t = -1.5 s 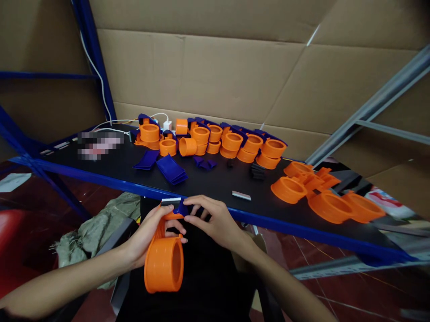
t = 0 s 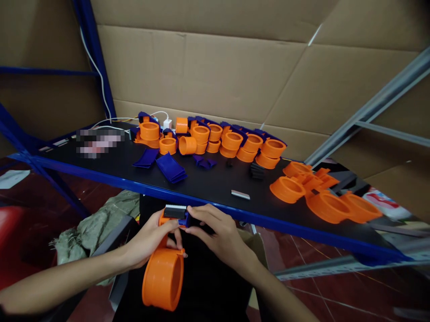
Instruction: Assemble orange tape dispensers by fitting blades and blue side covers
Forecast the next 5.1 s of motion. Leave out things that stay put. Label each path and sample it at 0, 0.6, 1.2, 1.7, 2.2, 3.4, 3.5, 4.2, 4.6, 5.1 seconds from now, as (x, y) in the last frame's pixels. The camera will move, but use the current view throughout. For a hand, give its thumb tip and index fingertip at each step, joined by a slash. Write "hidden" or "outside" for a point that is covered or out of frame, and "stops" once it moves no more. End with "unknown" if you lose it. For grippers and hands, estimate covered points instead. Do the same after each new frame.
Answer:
orange tape dispenser body: (164, 267) (171, 266) (184, 248) (183, 251) (176, 234) (173, 226) (174, 229) (176, 231) (174, 227) (176, 245)
small blue side cap: (184, 218) (185, 231) (185, 209) (168, 207) (150, 205) hidden hidden hidden (158, 227) (164, 267)
blue curved cover plate: (171, 166) (171, 166) (171, 166) (171, 166) (169, 165) (175, 201) (177, 202) (179, 205) (186, 225) (191, 251)
left hand: (183, 218)/(181, 219) (181, 230)/(183, 214) (176, 224)/(178, 197) (152, 200)/(179, 190) (161, 205)/(170, 197) (155, 187)/(173, 189) (156, 189)/(172, 187) (160, 193)/(169, 189) (173, 229)/(173, 199) (177, 273)/(185, 224)
right hand: (190, 228)/(187, 212) (196, 232)/(188, 218) (189, 261)/(188, 242) (190, 231)/(183, 233) (170, 164)/(181, 164) (193, 213)/(186, 207) (194, 213)/(188, 207) (197, 214)/(191, 209) (194, 241)/(188, 211) (195, 237)/(196, 231)

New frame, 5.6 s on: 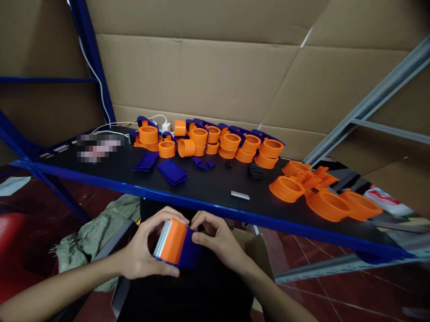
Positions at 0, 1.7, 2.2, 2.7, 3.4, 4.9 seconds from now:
orange tape dispenser body: (176, 243) (290, 159) stops
orange tape dispenser body: (298, 171) (298, 171) (305, 165) hidden (176, 251) (183, 274)
serrated metal blade: hidden hidden hidden hidden (237, 195) (193, 217)
left hand: (178, 270)/(186, 223) (186, 222)/(198, 237) (187, 224)/(198, 238) (186, 224)/(200, 231) (182, 214)/(186, 211) (191, 237)/(190, 225)
right hand: (191, 236)/(193, 231) (298, 144)/(300, 147) unknown

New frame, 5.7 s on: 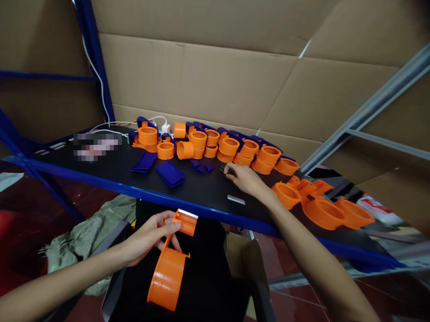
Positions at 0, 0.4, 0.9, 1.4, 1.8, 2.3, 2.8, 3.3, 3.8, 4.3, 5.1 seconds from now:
orange tape dispenser body: (169, 268) (182, 257) (182, 257) (156, 257) (155, 259) (153, 259) (154, 261) (154, 260) (155, 260) (155, 265) (157, 279)
serrated metal blade: (187, 214) (177, 205) (175, 206) (169, 203) (171, 205) (171, 205) (172, 207) (172, 207) (171, 205) (170, 207) (171, 214)
black plastic insert: (223, 169) (184, 211) (177, 212) (169, 208) (172, 211) (172, 211) (173, 213) (172, 213) (171, 212) (171, 213) (169, 221)
small blue side cap: hidden hidden (207, 168) (207, 168) (207, 168) (208, 167) (218, 179) (214, 187) (207, 190) (180, 218) (178, 232)
left hand: (181, 221)/(183, 221) (179, 219)/(178, 214) (180, 222)/(179, 214) (169, 207)/(168, 212) (173, 210)/(171, 217) (172, 209)/(171, 214) (173, 211)/(173, 214) (173, 211)/(174, 213) (172, 209)/(171, 213) (172, 211)/(171, 215) (177, 229)/(177, 222)
right hand: (226, 174)/(224, 172) (196, 212)/(189, 207) (187, 214)/(183, 207) (207, 190)/(204, 182) (244, 176)/(240, 171) (215, 172)/(206, 164) (218, 182)/(214, 177) (216, 189)/(209, 177) (207, 198)/(202, 186) (184, 228)/(179, 210) (185, 237)/(181, 223)

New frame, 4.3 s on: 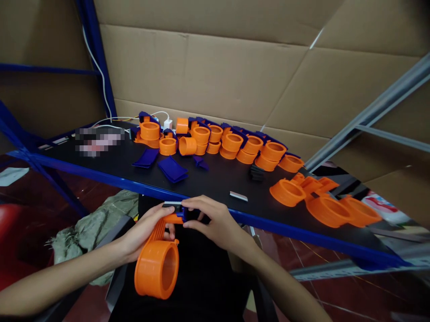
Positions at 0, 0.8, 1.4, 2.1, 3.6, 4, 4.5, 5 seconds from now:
orange tape dispenser body: (158, 259) (160, 273) (184, 261) (178, 239) (176, 223) (176, 224) (179, 227) (181, 226)
blue curved cover plate: (172, 168) (172, 168) (172, 168) (172, 168) (184, 201) (185, 199) (187, 203) (185, 204)
serrated metal blade: (173, 203) (174, 210) (163, 202) (149, 191) hidden hidden hidden hidden
small blue side cap: (183, 214) (182, 228) (186, 215) (139, 210) (147, 193) (149, 195) (152, 197) (152, 202)
left hand: (175, 207)/(174, 211) (180, 224)/(180, 218) (176, 227)/(182, 203) (140, 201)/(166, 185) (155, 191)/(161, 190) (157, 193)/(160, 192) (160, 194)/(164, 192) (164, 201)/(164, 192)
right hand: (187, 224)/(182, 206) (188, 233)/(185, 218) (195, 237)/(189, 225) (184, 219)/(179, 229) (207, 212)/(201, 212) (205, 214)/(199, 215) (207, 218)/(203, 218) (206, 221)/(201, 222)

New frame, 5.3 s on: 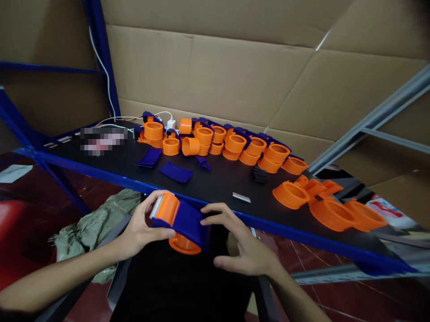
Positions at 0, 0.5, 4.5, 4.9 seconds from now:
orange tape dispenser body: (180, 227) (179, 250) hidden (300, 156)
orange tape dispenser body: (331, 211) (331, 211) hidden (184, 257)
blue curved cover plate: (191, 223) (194, 250) hidden hidden
serrated metal blade: (157, 207) (165, 250) hidden hidden
small blue side cap: (160, 223) (167, 274) hidden hidden
left hand: (175, 231)/(172, 196) (177, 270)/(188, 227) (189, 237)/(202, 225) (189, 224)/(199, 212)
right hand: (208, 250)/(202, 222) (198, 239)/(200, 231) unknown

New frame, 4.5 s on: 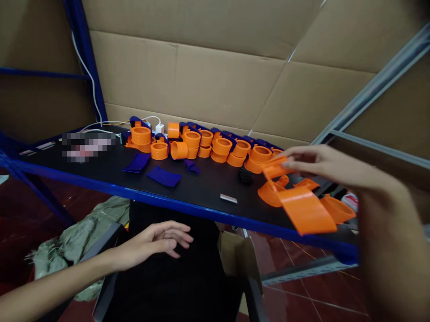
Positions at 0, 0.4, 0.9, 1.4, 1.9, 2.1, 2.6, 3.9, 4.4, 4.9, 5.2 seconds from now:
orange tape dispenser body: hidden (171, 262) (164, 257) (164, 259) (167, 270) (168, 273) (166, 277) (163, 272) (163, 272) (177, 260) (166, 260)
serrated metal blade: hidden hidden (225, 194) (229, 197) (193, 212) (190, 214) (178, 214) (180, 214) (180, 214) (171, 206) (168, 205)
black plastic insert: hidden hidden hidden hidden hidden hidden hidden (246, 172) (240, 176) (176, 210) (172, 211)
left hand: (177, 241)/(190, 228) (176, 228)/(187, 215) (172, 214)/(178, 210) (173, 216)/(179, 212) (177, 224)/(183, 220) (177, 225)/(183, 223) (175, 225)/(183, 219) (173, 220)/(181, 219) (173, 220)/(180, 218) (172, 218)/(176, 213) (171, 216)/(175, 211)

